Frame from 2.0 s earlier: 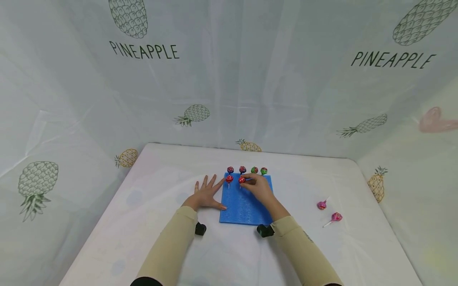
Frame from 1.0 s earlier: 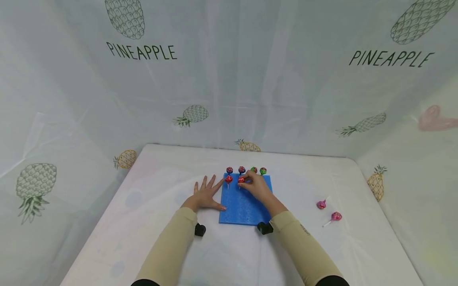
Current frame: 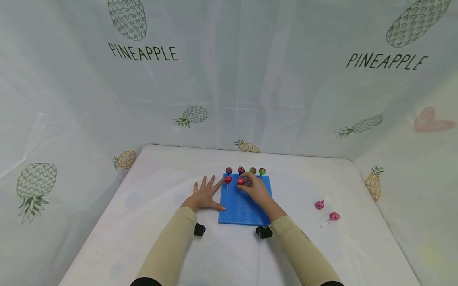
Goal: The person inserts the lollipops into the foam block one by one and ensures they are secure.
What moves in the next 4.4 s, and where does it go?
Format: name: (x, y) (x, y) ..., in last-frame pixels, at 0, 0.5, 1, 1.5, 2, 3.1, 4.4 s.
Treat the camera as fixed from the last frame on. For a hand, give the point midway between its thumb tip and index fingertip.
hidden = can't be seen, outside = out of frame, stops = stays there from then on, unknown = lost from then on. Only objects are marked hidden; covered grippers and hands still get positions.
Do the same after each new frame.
pink lollipop: (334, 216) (334, 216) (334, 216) (335, 215) (335, 215) (334, 216) (299, 192)
right hand: (239, 183) (250, 187) (279, 196) (310, 205) (334, 214) (336, 217) (300, 193)

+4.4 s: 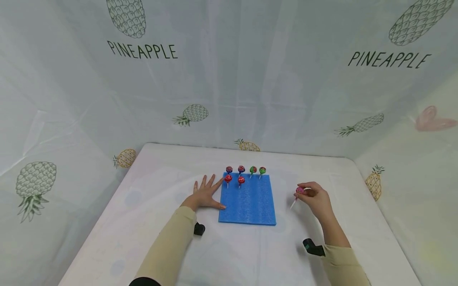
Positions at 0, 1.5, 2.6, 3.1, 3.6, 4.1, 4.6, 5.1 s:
pink lollipop: (300, 191) (259, 174) (255, 177) (254, 177) (253, 177) stops
right hand: (300, 192) (258, 175) (255, 177) (253, 178) (253, 178) (252, 178) stops

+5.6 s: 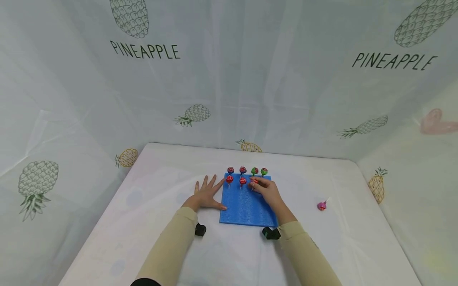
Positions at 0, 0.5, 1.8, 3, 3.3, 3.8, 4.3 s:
right hand: (252, 182) (255, 183) (255, 184) (278, 191) (296, 194) (319, 201) (324, 206)

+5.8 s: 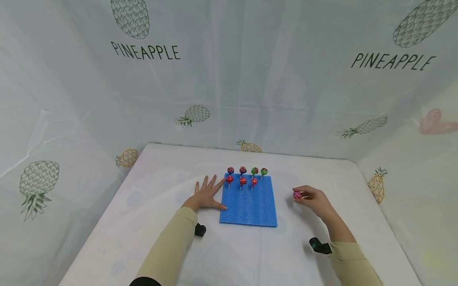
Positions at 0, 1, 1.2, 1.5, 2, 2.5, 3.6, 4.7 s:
pink lollipop: (297, 195) (272, 183) (270, 182) (268, 180) (267, 181) (267, 180) (265, 183) (264, 183)
right hand: (297, 197) (272, 186) (270, 183) (268, 181) (267, 181) (267, 182) (265, 184) (264, 185)

